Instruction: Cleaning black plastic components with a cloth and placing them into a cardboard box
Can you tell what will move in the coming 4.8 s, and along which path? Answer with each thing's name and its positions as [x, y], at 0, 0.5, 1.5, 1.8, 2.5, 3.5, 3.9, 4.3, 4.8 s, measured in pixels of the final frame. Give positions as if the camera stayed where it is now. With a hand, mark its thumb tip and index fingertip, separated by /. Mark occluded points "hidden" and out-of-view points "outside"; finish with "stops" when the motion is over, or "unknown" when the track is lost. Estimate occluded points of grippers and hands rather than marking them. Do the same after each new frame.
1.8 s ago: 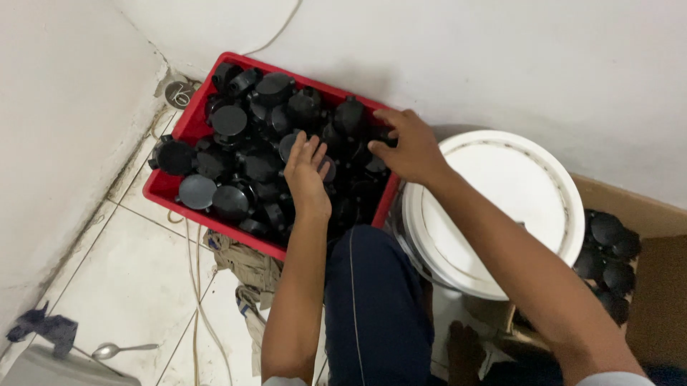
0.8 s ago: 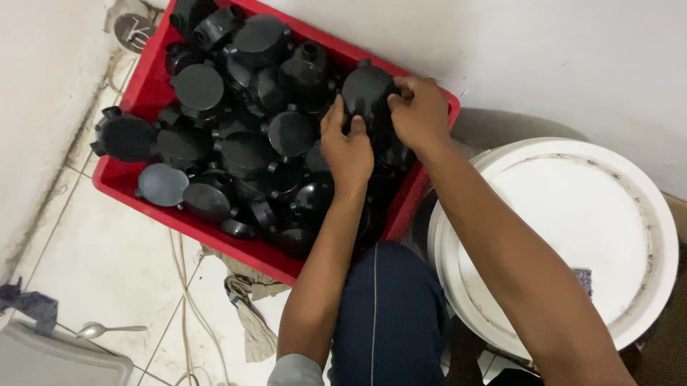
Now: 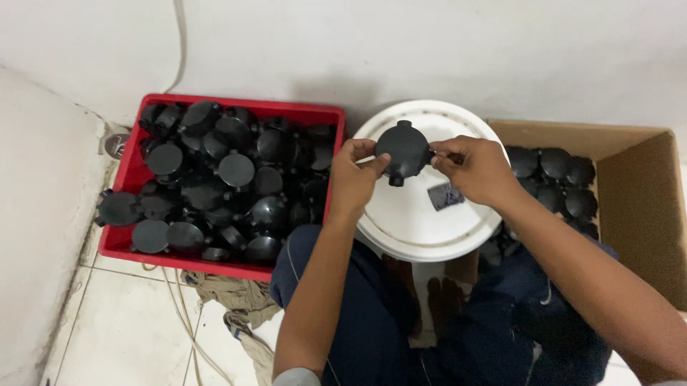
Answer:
round black plastic junction box: [403, 151] [411, 166] [432, 176] [435, 181] [433, 180] [440, 182] stops
small purple patterned cloth: [445, 195] [443, 195] [470, 164] [438, 164] [430, 167] [451, 185] [444, 187] [440, 163] [455, 181]
left hand: [388, 158]/[376, 145] [395, 167]/[387, 154] [438, 199]/[407, 148] [440, 211]/[417, 148] [435, 210]/[411, 142] [434, 211]/[425, 162] [432, 211]/[421, 156] [434, 210]/[418, 154] [433, 211]/[416, 149]
right hand: [436, 161]/[433, 148] [456, 202]/[449, 201] [473, 168]/[473, 157] [451, 176]/[437, 161] [435, 181]/[425, 172] [462, 199]/[449, 192] [448, 203]/[435, 202] [452, 174]/[437, 163] [468, 193]/[455, 186]

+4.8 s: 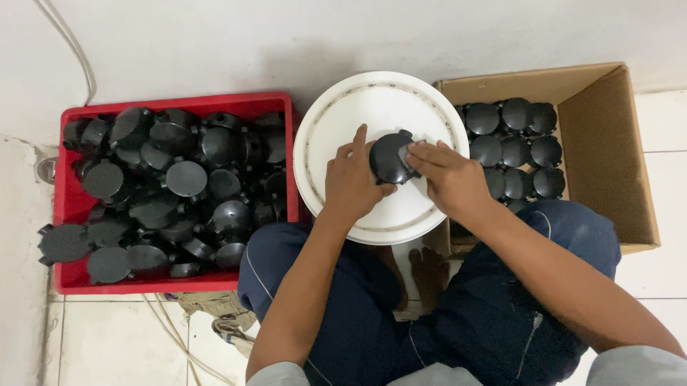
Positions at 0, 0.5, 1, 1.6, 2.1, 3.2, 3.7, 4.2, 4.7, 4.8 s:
round black plastic junction box: [393, 159] [394, 159] [391, 160] [391, 159] [393, 159] [392, 159] [392, 160] [397, 157] [400, 146] [399, 147]
small purple patterned cloth: [410, 155] [401, 171] [381, 152] [388, 139] [409, 152] [388, 165] [393, 136] [415, 164] [443, 137] [431, 145]
left hand: [390, 191]/[363, 129] [391, 190]/[361, 124] [393, 191]/[358, 123] [394, 190]/[353, 121] [392, 191]/[355, 121] [393, 190]/[353, 121] [394, 191]/[355, 119] [395, 202]/[377, 127] [404, 166]/[380, 141] [405, 166]/[382, 140]
right hand: [423, 167]/[409, 162] [408, 184]/[394, 182] [389, 166]/[377, 161] [393, 153]/[380, 147] [423, 160]/[407, 154] [398, 176]/[382, 173] [402, 147]/[388, 141] [434, 172]/[414, 173] [459, 133]/[450, 118] [437, 141]/[435, 127]

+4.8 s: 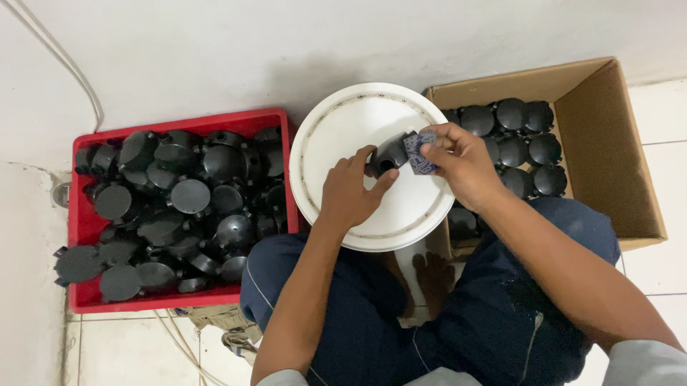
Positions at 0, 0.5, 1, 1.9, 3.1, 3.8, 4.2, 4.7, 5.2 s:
round black plastic junction box: [389, 155] [392, 161] [391, 164] [387, 160] [382, 168] [390, 169] [387, 170] [379, 164] [385, 167]
small purple patterned cloth: [421, 152] [420, 164] [418, 164] [404, 181] [408, 166] [406, 171] [409, 156] [430, 147] [400, 152]
left hand: [396, 174]/[373, 150] [391, 175]/[386, 141] [395, 177]/[385, 146] [389, 173]/[372, 157] [385, 178]/[378, 150] [389, 180]/[377, 166] [385, 178]/[378, 161] [379, 175]/[371, 143] [384, 181]/[383, 147]
right hand: [426, 148]/[423, 135] [411, 159]/[417, 157] [409, 159]/[422, 163] [398, 174]/[404, 189] [399, 160]/[417, 166] [400, 161]/[416, 169] [402, 151]/[419, 152] [423, 146]/[429, 139] [411, 153]/[396, 144]

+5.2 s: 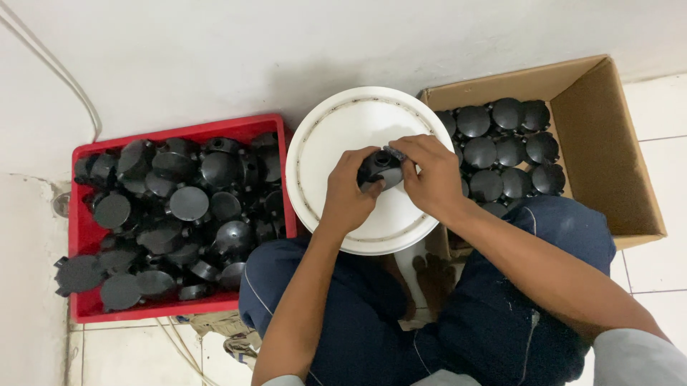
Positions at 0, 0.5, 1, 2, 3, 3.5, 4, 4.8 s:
round black plastic junction box: [381, 169] [376, 168] [380, 161] [375, 164] [382, 158] [370, 154] [382, 155] [382, 156]
small purple patterned cloth: [395, 154] [391, 191] [412, 158] [419, 167] [421, 162] [416, 167] [432, 163] [391, 190]
left hand: [381, 183]/[378, 150] [373, 180]/[364, 151] [377, 169]/[364, 137] [372, 178]/[375, 143] [383, 168]/[383, 141] [380, 158]/[388, 147] [386, 161]/[377, 138] [386, 164]/[377, 142]
right hand: [406, 154]/[391, 146] [402, 188]/[384, 187] [418, 161]/[410, 146] [420, 164]/[407, 159] [420, 157]/[411, 150] [410, 173]/[403, 177] [425, 161]/[418, 159] [397, 184]/[390, 183]

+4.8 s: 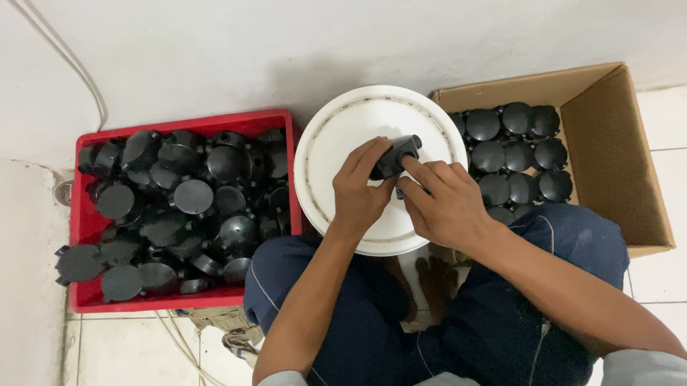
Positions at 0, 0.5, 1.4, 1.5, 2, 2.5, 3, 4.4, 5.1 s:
round black plastic junction box: [394, 157] [385, 156] [388, 157] [394, 163] [397, 174] [397, 168] [396, 169] [373, 153] [395, 157]
small purple patterned cloth: [403, 191] [419, 178] [418, 190] [418, 190] [418, 190] [418, 190] [418, 190] [414, 183] [438, 147]
left hand: [397, 165]/[390, 141] [393, 162]/[376, 140] [390, 166]/[386, 141] [393, 170]/[396, 147] [393, 181]/[406, 159] [393, 176]/[401, 155] [392, 177]/[400, 154] [381, 166]/[364, 137] [391, 171]/[386, 144]
right hand: [408, 185]/[402, 184] [426, 172]/[416, 169] [428, 165]/[426, 157] [419, 171]/[421, 161] [415, 176]/[424, 173] [416, 165]/[420, 164] [414, 171]/[419, 164] [420, 193]/[414, 181] [427, 144]/[431, 138]

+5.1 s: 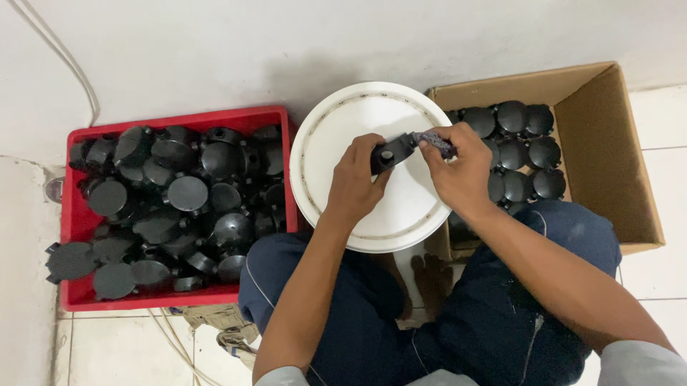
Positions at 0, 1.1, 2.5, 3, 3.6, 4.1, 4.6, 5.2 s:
round black plastic junction box: [391, 153] [395, 167] stops
small purple patterned cloth: [434, 144] [440, 148] [381, 154] [399, 156] [403, 151] [402, 173] [387, 177] [387, 163]
left hand: [387, 167]/[382, 140] [400, 163]/[381, 136] [401, 202]/[347, 129] [400, 202]/[349, 128] [400, 204]/[350, 126] [400, 201]/[349, 125] [395, 191]/[347, 127] [403, 198]/[353, 127]
right hand: [423, 141]/[428, 135] [440, 141]/[432, 135] [390, 163]/[376, 156] [411, 164]/[397, 157] [414, 162]/[399, 153] [412, 185]/[399, 178] [397, 188]/[382, 186] [393, 182]/[380, 177]

